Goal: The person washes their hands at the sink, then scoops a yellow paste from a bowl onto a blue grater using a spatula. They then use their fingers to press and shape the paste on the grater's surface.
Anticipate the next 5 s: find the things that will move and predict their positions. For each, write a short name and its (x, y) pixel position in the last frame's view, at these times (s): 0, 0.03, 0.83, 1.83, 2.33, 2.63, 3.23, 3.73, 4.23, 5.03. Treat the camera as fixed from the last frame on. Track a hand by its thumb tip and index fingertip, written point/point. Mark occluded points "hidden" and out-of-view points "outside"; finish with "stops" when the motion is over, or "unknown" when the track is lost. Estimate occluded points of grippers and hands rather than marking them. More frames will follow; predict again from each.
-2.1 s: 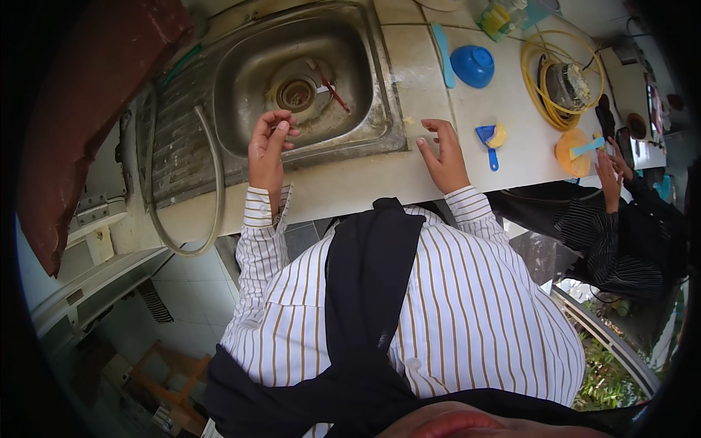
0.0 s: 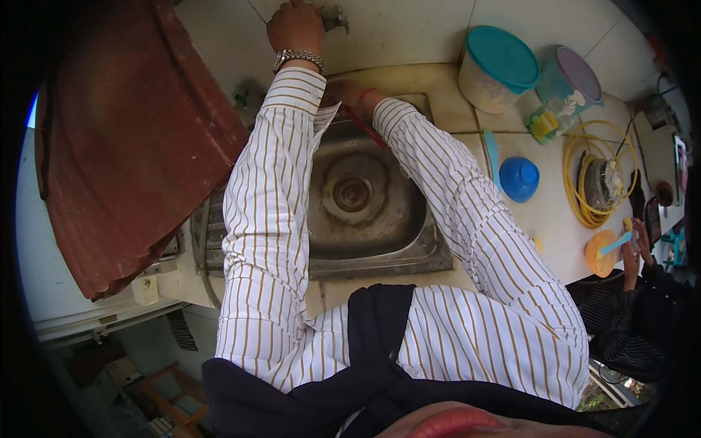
red toothbrush: (364, 124) (359, 124) (351, 118) (348, 110) (357, 121) (359, 117) (331, 113) (317, 128) (327, 117) (342, 106)
left hand: (316, 11)/(304, 8) (318, 15)/(302, 9) (321, 84)/(334, 80) (318, 77)/(325, 76) (312, 86)/(322, 82) (337, 87)/(339, 80) (326, 92)/(335, 84) (315, 112)/(324, 110) (332, 85)/(337, 83) (337, 89)/(343, 97)
right hand: (323, 85)/(320, 96) (322, 84)/(319, 95) (329, 79)/(324, 81) (329, 70)/(322, 74) (319, 84)/(314, 89) (317, 84)/(327, 79) (316, 79)/(317, 81) (318, 78)/(314, 75) (322, 86)/(318, 86) (325, 60)/(326, 54)

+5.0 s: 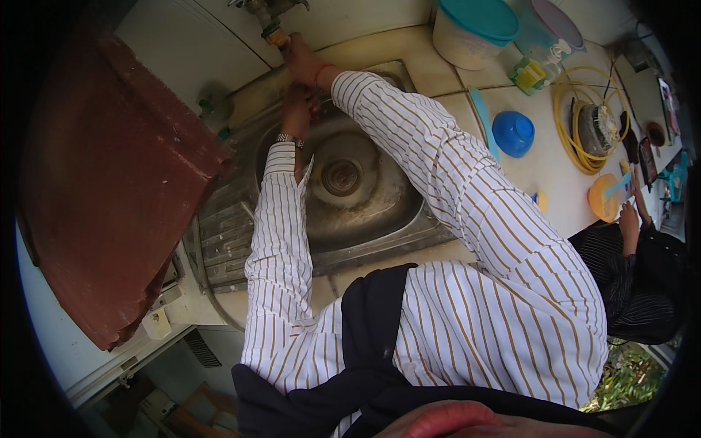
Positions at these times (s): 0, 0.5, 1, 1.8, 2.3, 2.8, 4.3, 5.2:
red toothbrush: (311, 99) (260, 97) (210, 100) (212, 87) (212, 87) (212, 87) hidden hidden
orange bowl of yellow paste: (605, 197) (605, 197) (605, 197) (605, 197) (605, 197) (605, 197) (496, 254) (393, 280)
light blue mixing spatula: (617, 186) (617, 186) (617, 186) (617, 186) (617, 186) (617, 186) (537, 267) (414, 288)
left hand: (303, 81)/(312, 89) (262, 150)/(265, 144) (307, 220)/(312, 211) (311, 180)/(317, 175) (329, 64)/(332, 62) (471, 157)/(468, 150) (539, 324)/(537, 303) (397, 378)/(405, 349)
right hand: (282, 52)/(282, 46) (230, 89)/(230, 80) (203, 89)/(200, 76) (325, 150)/(326, 142) (500, 264)/(494, 256) (621, 250)/(619, 246) (580, 316)/(588, 310) (469, 345)/(445, 356)

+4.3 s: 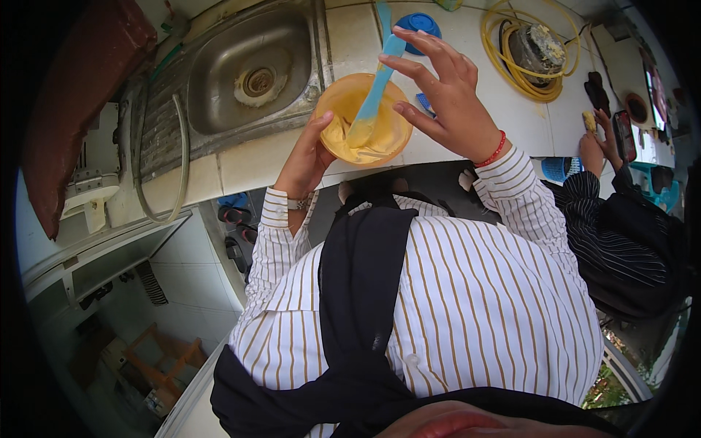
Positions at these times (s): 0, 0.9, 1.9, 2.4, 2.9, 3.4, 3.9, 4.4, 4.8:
orange bowl of yellow paste: (364, 120) (246, 133) (245, 96) (252, 96) (241, 99) (241, 103) (243, 103) (247, 105) (252, 106)
light blue mixing spatula: (376, 92) (237, 116) (261, 118) (252, 108) (273, 96) (253, 152) (282, 123) (288, 104) (282, 141)
left hand: (325, 111)/(345, 105) (164, 153)/(188, 135) (164, 144)/(184, 107) (170, 139)/(195, 104) (170, 142)/(174, 116) (165, 164)/(174, 123) (162, 160)/(182, 121) (177, 155)/(174, 128) (180, 152)/(180, 124)
right hand: (404, 100)/(396, 67) (226, 122)/(200, 128) (230, 134)/(225, 122) (246, 133)/(228, 120) (266, 130)/(236, 113) (226, 171)/(220, 163) (280, 155)/(244, 144) (268, 143)/(249, 126) (261, 162)/(258, 153)

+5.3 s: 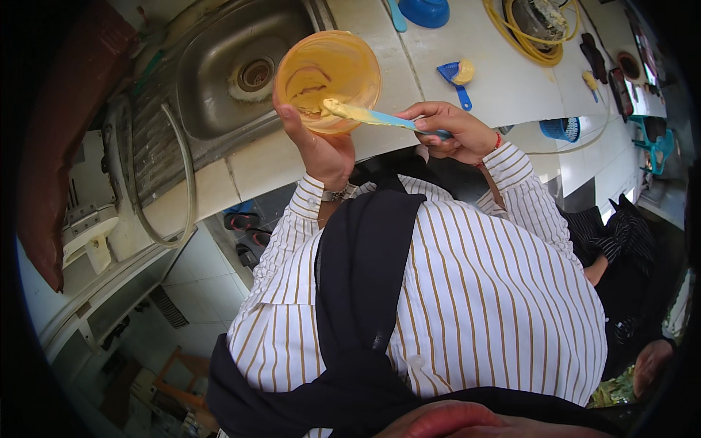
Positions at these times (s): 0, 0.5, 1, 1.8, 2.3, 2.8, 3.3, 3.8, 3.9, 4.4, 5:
orange bowl of yellow paste: (328, 82) (472, 30) (514, 80) (509, 86) (521, 79) (535, 72) (568, 68) (591, 65) (596, 62) (617, 69) (634, 79)
light blue mixing spatula: (383, 118) (553, 53) (557, 64) (551, 62) (562, 66) (576, 50) (593, 79) (618, 75) (621, 76) (624, 80) (636, 99)
left hand: (277, 108)/(296, 72) (460, 30)/(447, 22) (520, 93)/(491, 71) (513, 104)/(487, 81) (527, 93)/(499, 73) (540, 81)/(513, 63) (572, 78)/(549, 55) (595, 66)/(578, 47) (597, 62)/(585, 46) (617, 57)/(608, 51) (637, 70)/(628, 64)
right hand: (421, 123)/(398, 119) (568, 62)/(559, 55) (568, 58)/(560, 54) (565, 54)/(558, 55) (577, 55)/(571, 57) (591, 52)/(586, 47) (601, 85)/(596, 77) (626, 91)/(624, 79) (629, 93)/(627, 81) (631, 102)/(629, 90) (639, 110)/(635, 102)

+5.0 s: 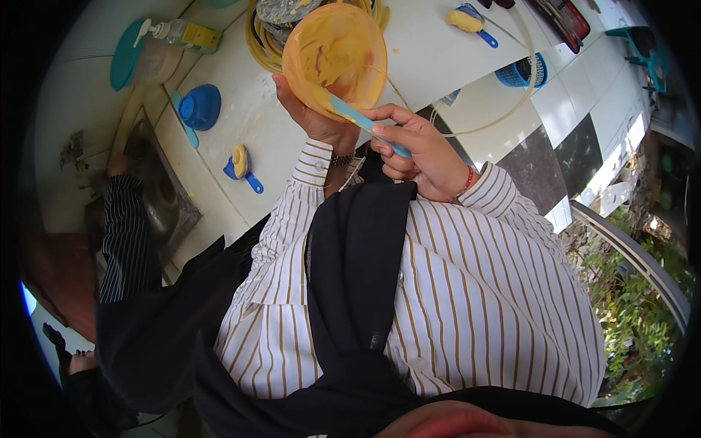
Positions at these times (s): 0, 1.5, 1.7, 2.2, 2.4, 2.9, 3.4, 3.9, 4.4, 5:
orange bowl of yellow paste: (335, 62) (298, 69) (303, 76) (272, 75) (264, 79) (273, 82) (275, 77) (271, 71) (172, 194) (197, 294)
light blue mixing spatula: (355, 116) (349, 26) (362, 46) (346, 107) (324, 123) (315, 85) (296, 123) (291, 98) (233, 146) (214, 225)
left hand: (271, 77)/(315, 38) (240, 74)/(280, 44) (250, 75)/(279, 52) (212, 93)/(249, 47) (206, 98)/(240, 49) (204, 119)/(238, 61) (214, 110)/(249, 62) (210, 105)/(243, 55) (159, 239)/(154, 196) (197, 318)/(188, 297)
right hand: (382, 130)/(364, 120) (423, 34)/(380, 17) (420, 53)/(386, 37) (374, 114)/(364, 100) (352, 130)/(343, 125) (349, 109)/(332, 81) (318, 137)/(307, 127) (326, 106)/(305, 102) (257, 147)/(252, 138) (214, 206)/(208, 215)

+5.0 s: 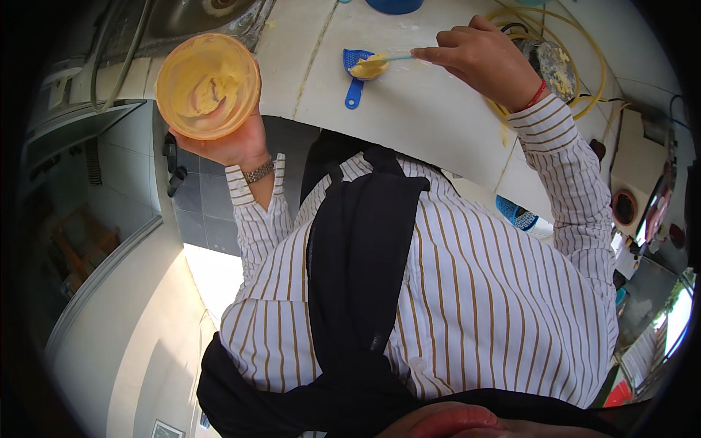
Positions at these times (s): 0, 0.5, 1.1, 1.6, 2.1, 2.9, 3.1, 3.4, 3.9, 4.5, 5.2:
orange bowl of yellow paste: (208, 88) (212, 68) (220, 69) (233, 61) (304, 28) outside outside outside (229, 29) (232, 63) hidden
light blue mixing spatula: (399, 58) (383, 46) (393, 38) (392, 40) (380, 2) (299, 37) (292, 38) (305, 23) (400, 33) (386, 33) (372, 43)
left hand: (171, 124)/(180, 78) (170, 98)/(187, 60) (175, 100)/(198, 56) (183, 93)/(206, 49) (227, 45)/(269, 6) outside outside outside (178, 50)/(205, 19) (184, 89)/(206, 55) unknown
right hand: (445, 57)/(419, 47) (437, 41)/(398, 40) (448, 39)/(411, 33) (445, 34)/(416, 30) (438, 28)/outside (322, 58)/(317, 38) (315, 50)/(309, 39) (342, 37)/(327, 32) (434, 39)/(420, 27) (433, 26)/(412, 22) (406, 42)/(387, 35)

